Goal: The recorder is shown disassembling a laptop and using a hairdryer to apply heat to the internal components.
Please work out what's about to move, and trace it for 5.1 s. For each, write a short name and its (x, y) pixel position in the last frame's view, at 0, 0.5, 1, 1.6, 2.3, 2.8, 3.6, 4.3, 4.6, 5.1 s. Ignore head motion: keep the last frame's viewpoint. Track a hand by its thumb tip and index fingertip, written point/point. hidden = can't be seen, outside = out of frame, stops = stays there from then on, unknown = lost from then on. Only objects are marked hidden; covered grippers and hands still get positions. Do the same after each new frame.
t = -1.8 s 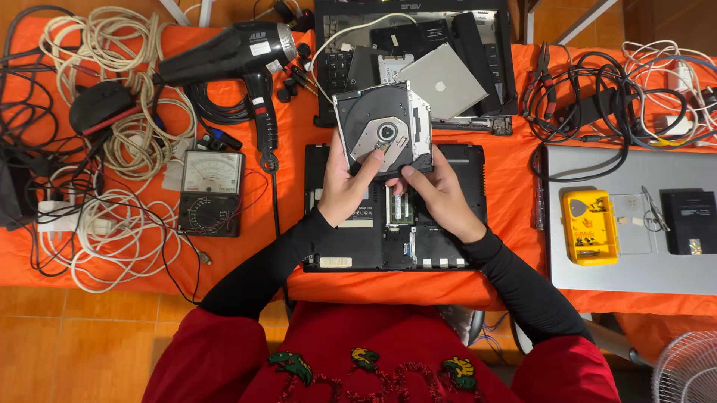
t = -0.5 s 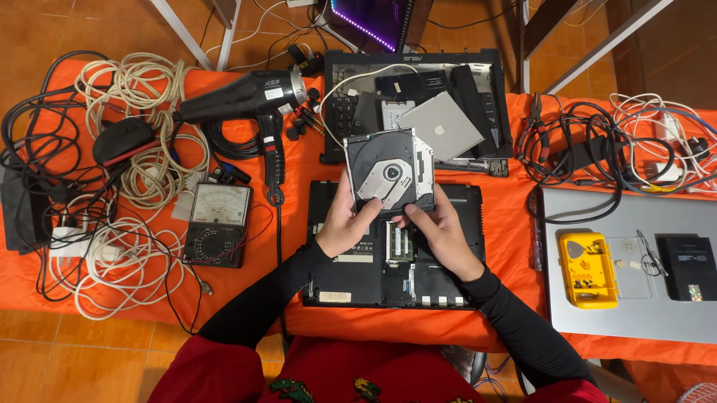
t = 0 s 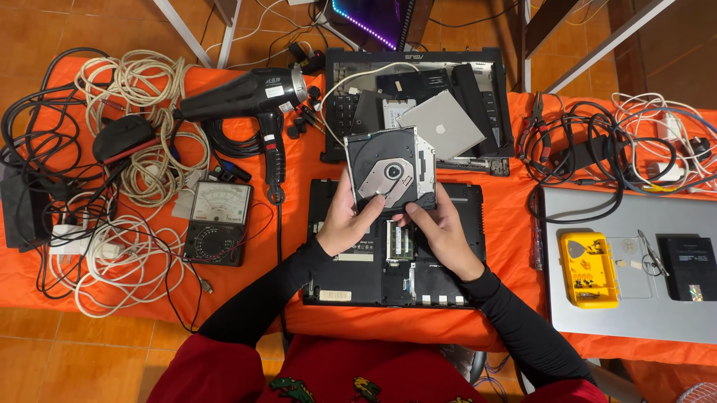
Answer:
left hand: (380, 200)/(372, 160) (381, 190)/(370, 158) (379, 193)/(369, 158) (379, 207)/(371, 162) (386, 215)/(375, 167) (387, 219)/(378, 170) (385, 212)/(378, 166) (383, 211)/(378, 170) (385, 214)/(379, 165) (386, 210)/(382, 171)

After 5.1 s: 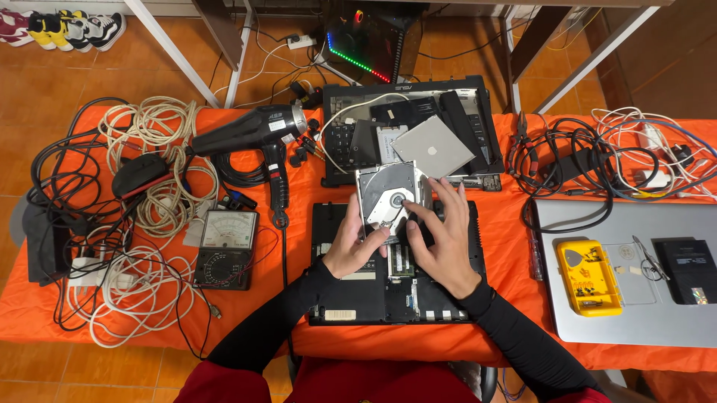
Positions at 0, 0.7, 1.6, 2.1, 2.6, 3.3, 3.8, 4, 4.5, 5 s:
black and silver laptop optical drive: (389, 198) (386, 195) (392, 199) (388, 197) (387, 196) (388, 196) (396, 189) (397, 185) (387, 193) (389, 194)
left hand: (387, 229)/(381, 192) (383, 227)/(375, 188) (389, 228)/(383, 188) (386, 227)/(380, 191) (383, 225)/(374, 185) (380, 226)/(369, 182) (350, 189)/(348, 171) (360, 197)/(365, 174) (382, 215)/(374, 186) (382, 216)/(376, 193)
right hand: (412, 223)/(408, 204) (409, 224)/(405, 202) (405, 225)/(398, 201) (405, 223)/(402, 197) (407, 222)/(405, 199) (412, 217)/(411, 198) (424, 204)/(408, 199) (423, 203)/(409, 197) (413, 217)/(403, 198) (422, 212)/(429, 191)

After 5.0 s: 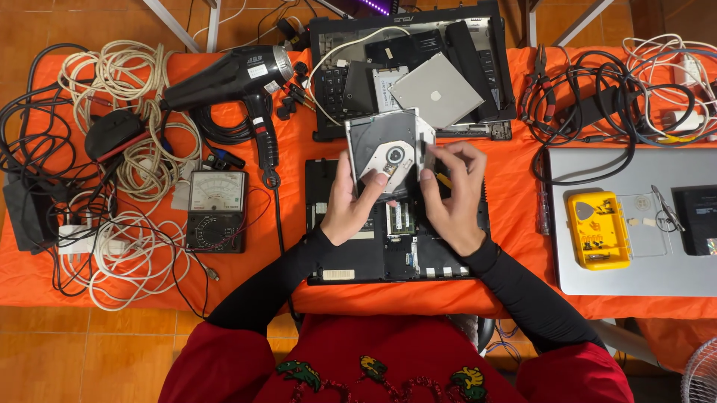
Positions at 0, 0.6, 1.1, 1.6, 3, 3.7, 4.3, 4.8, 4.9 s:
left hand: (381, 177)/(374, 151) (393, 187)/(381, 155) (389, 186)/(380, 153) (376, 172)/(363, 144) (391, 182)/(380, 153) (392, 187)/(382, 150) (389, 184)/(382, 150) (383, 178)/(376, 151) (385, 178)/(377, 151)
right hand: (425, 172)/(434, 148) (408, 186)/(402, 167) (404, 188)/(396, 171) (413, 181)/(439, 139) (404, 185)/(398, 155) (404, 181)/(397, 156) (404, 184)/(397, 158) (409, 182)/(410, 160) (409, 182)/(407, 154)

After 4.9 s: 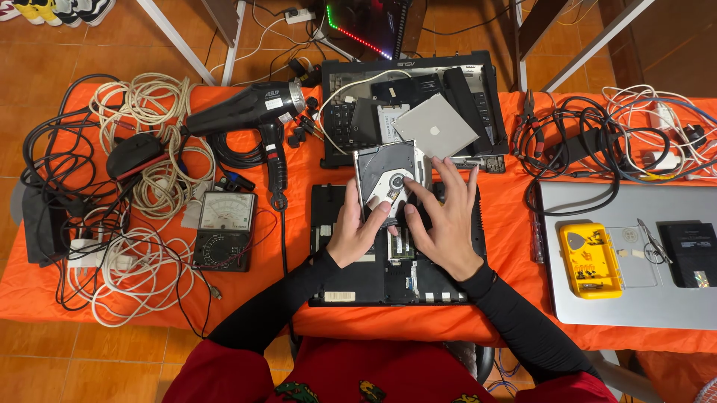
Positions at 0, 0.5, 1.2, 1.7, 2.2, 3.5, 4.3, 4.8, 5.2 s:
left hand: (387, 204)/(380, 179) (382, 201)/(376, 177) (386, 204)/(381, 178) (385, 203)/(379, 180) (380, 199)/(375, 179) (382, 202)/(380, 180) (379, 202)/(366, 171) (383, 209)/(368, 171) (385, 210)/(376, 173)
right hand: (409, 207)/(407, 182) (405, 209)/(402, 185) (403, 210)/(400, 181) (405, 208)/(401, 180) (404, 211)/(401, 184) (404, 211)/(399, 184) (407, 213)/(422, 176) (417, 202)/(434, 164) (425, 198)/(417, 186)

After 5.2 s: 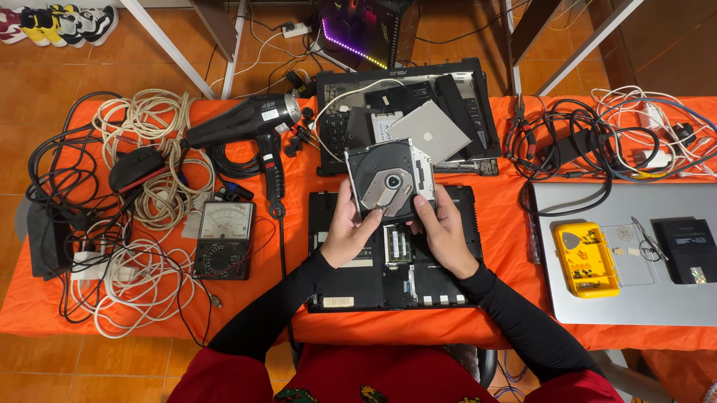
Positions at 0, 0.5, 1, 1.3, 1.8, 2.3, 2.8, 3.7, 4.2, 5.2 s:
left hand: (380, 213)/(370, 177) (379, 205)/(366, 176) (379, 204)/(367, 166) (376, 208)/(361, 161) (377, 207)/(362, 163) (377, 201)/(364, 173) (376, 204)/(363, 170) (376, 203)/(364, 179) (371, 201)/(360, 179) (366, 201)/(367, 188)
right hand: (420, 200)/(412, 188) (411, 210)/(406, 200) (416, 204)/(409, 191) (418, 203)/(412, 187) (417, 204)/(411, 187) (408, 211)/(404, 201) (412, 207)/(406, 193) (405, 212)/(402, 198) (403, 210)/(421, 174) (405, 211)/(397, 191)

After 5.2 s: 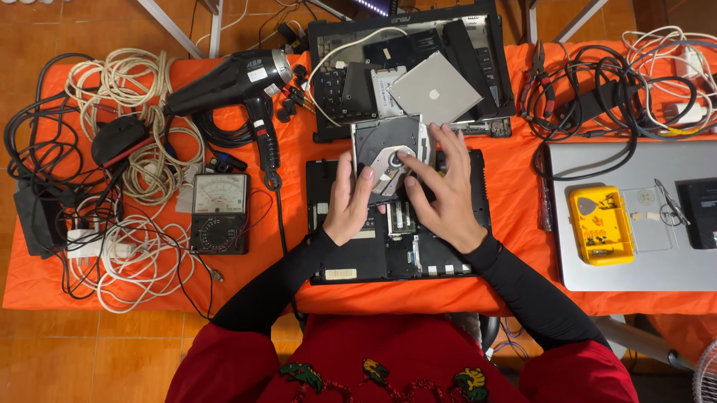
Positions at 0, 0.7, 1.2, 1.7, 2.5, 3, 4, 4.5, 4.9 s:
black and silver laptop optical drive: (390, 156) (385, 151) (381, 144) (392, 141) (390, 145) (387, 151) (400, 161) stops
left hand: (368, 169)/(370, 153) (353, 164)/(364, 153) (358, 165)/(363, 146) (364, 161)/(359, 129) (386, 176)/(365, 131) (387, 180)/(363, 143) (379, 182)/(380, 150) (369, 176)/(372, 146) (371, 178)/(377, 147)
right hand: (412, 179)/(403, 157) (415, 177)/(404, 160) (409, 183)/(404, 160) (421, 167)/(420, 159) (422, 172)/(422, 161) (414, 175)/(420, 162) (412, 183)/(405, 165) (420, 179)/(418, 157) (410, 184)/(399, 169)

